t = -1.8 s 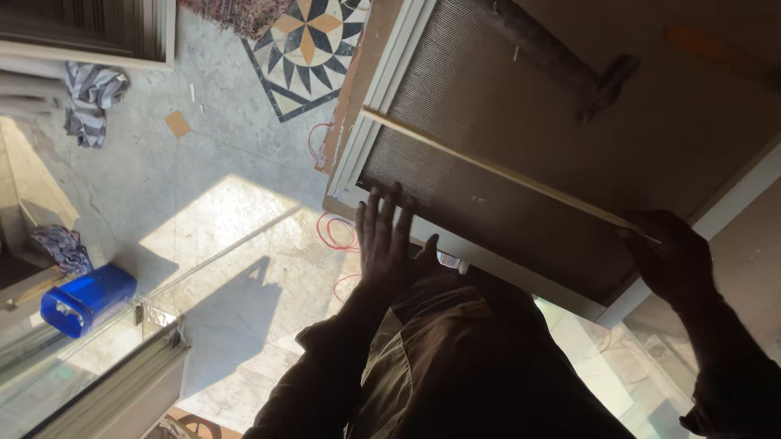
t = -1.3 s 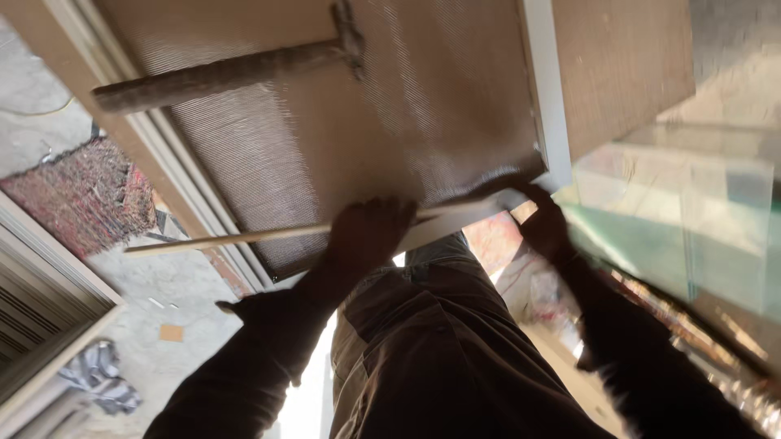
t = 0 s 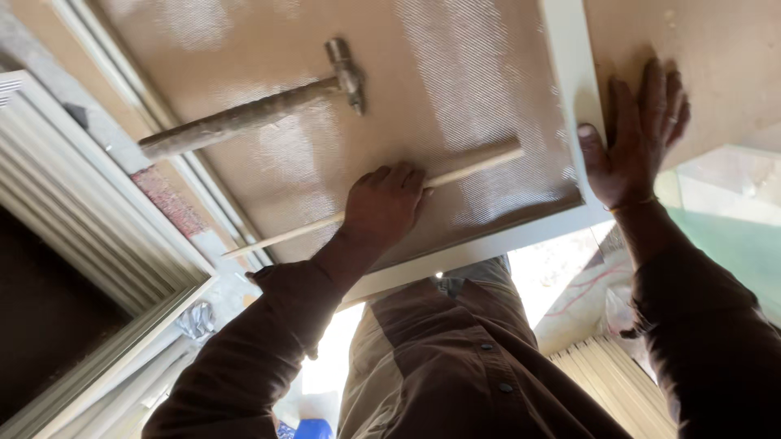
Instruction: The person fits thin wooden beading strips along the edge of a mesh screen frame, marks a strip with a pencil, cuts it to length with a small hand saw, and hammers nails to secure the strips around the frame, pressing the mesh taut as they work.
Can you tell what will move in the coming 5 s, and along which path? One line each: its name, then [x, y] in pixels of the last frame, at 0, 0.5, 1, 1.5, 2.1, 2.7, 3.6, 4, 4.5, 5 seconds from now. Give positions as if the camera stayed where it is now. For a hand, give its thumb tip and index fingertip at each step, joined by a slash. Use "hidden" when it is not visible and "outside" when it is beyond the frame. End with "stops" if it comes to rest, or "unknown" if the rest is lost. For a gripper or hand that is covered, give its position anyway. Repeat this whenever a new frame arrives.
thin pale beading strip: [376, 202] [396, 215] stops
orange and blue saw blade: hidden hidden hidden [442, 217] [457, 197] [465, 190] [479, 170] [476, 171] [479, 175] [459, 187]
right hand: [584, 125]/[618, 80] [587, 134]/[628, 85] [582, 137]/[632, 79] [576, 136]/[631, 78] [569, 138]/[622, 82] [564, 141]/[618, 84] [540, 152]/[610, 83] [537, 147]/[602, 86] [530, 153]/[596, 88] [530, 158]/[595, 92]

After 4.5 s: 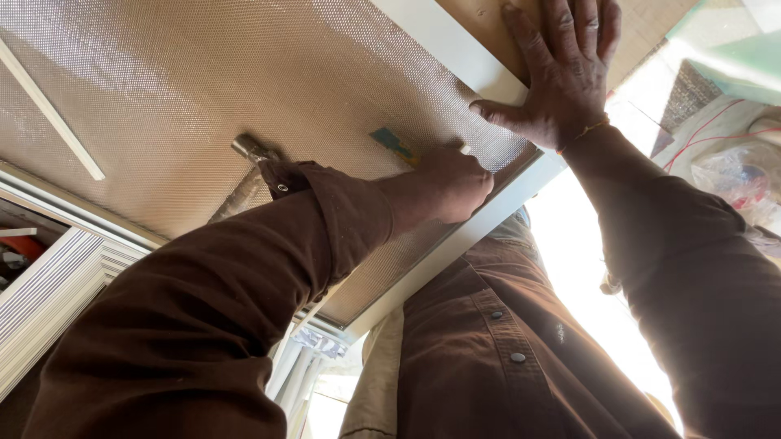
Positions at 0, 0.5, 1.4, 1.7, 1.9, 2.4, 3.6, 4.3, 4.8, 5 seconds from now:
orange and blue saw blade: [422, 163] [413, 180] [406, 196] [420, 180] [422, 174] [433, 156] [435, 148] [426, 175] [420, 177] [413, 180]
left hand: [468, 202]/[465, 198] [466, 200]/[459, 202] [461, 208]/[455, 211] [476, 193]/[470, 193] [479, 190]/[474, 189] [482, 189]/[477, 187] [481, 193]/[477, 192] [481, 201]/[477, 201] [476, 199]/[473, 197] [469, 201]/[467, 195]
right hand: [470, 113]/[512, 6] [476, 115]/[512, 12] [475, 113]/[515, 9] [473, 114]/[516, 6] [472, 116]/[513, 8] [470, 116]/[508, 12] [466, 120]/[503, 23] stops

